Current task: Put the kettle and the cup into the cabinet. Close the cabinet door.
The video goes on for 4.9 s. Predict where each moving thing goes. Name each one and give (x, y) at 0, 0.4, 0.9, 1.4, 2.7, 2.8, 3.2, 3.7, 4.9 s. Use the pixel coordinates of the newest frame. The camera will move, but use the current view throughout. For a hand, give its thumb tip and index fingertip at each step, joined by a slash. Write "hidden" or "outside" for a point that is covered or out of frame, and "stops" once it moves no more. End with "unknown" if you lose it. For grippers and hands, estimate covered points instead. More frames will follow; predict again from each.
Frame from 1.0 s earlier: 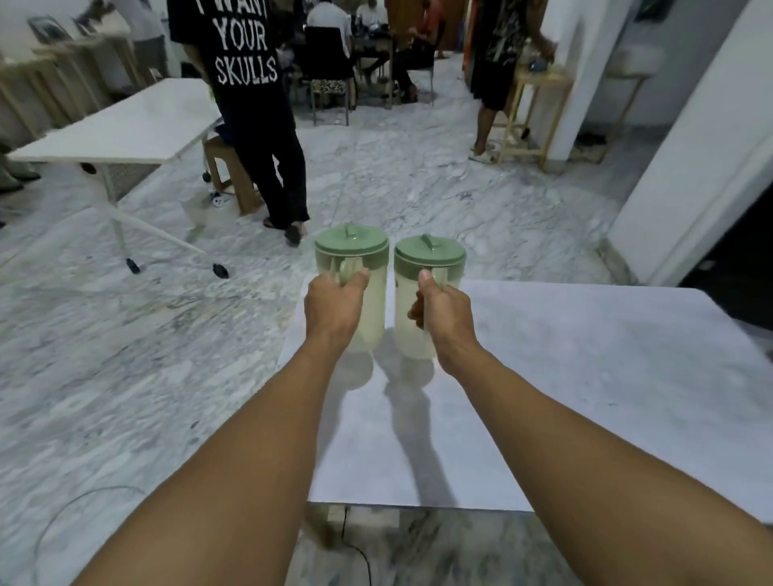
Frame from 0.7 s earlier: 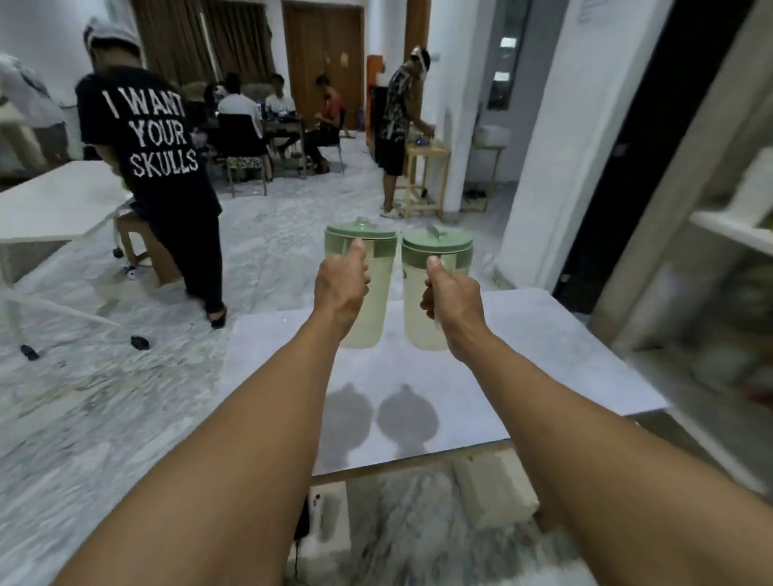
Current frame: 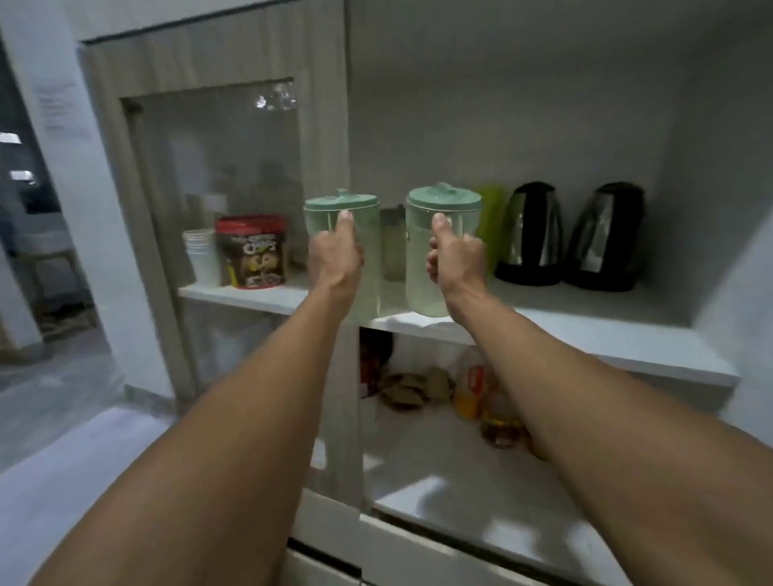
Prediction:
green-lidded plastic pitcher: (344, 254) (481, 256) (489, 244) stops
green-lidded plastic pitcher: (440, 249) (563, 267) (569, 259) stops
glass-paneled cabinet door: hidden outside outside outside outside outside outside outside (620, 278)
left hand: (345, 212)/(364, 246) (488, 217)/(495, 244) (500, 224)/(503, 248) (493, 242)/(478, 269) unknown
right hand: (438, 215)/(433, 242) (561, 233)/(554, 255) (565, 229)/(553, 247) (592, 258)/(621, 281) unknown

